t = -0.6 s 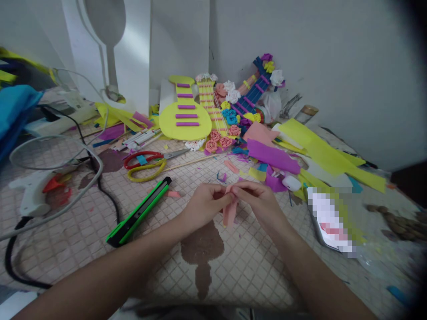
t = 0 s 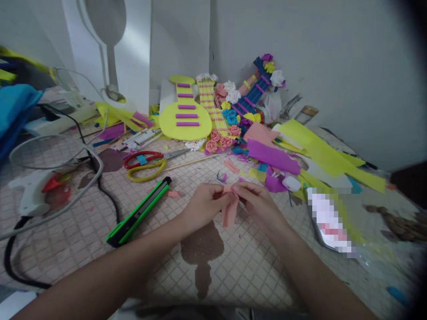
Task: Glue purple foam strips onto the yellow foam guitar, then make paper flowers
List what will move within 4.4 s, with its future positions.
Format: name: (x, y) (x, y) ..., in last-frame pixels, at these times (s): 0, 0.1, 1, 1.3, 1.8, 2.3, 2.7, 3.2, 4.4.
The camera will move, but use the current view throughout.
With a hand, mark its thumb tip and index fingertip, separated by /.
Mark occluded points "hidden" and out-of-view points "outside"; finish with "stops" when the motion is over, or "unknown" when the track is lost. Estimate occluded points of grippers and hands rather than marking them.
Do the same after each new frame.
left hand: (235, 193)/(229, 210) (234, 194)/(229, 210) (235, 194)/(225, 210) (230, 193)/(227, 210) (229, 191)/(226, 208) (231, 187)/(228, 185) (230, 189)/(231, 190) stops

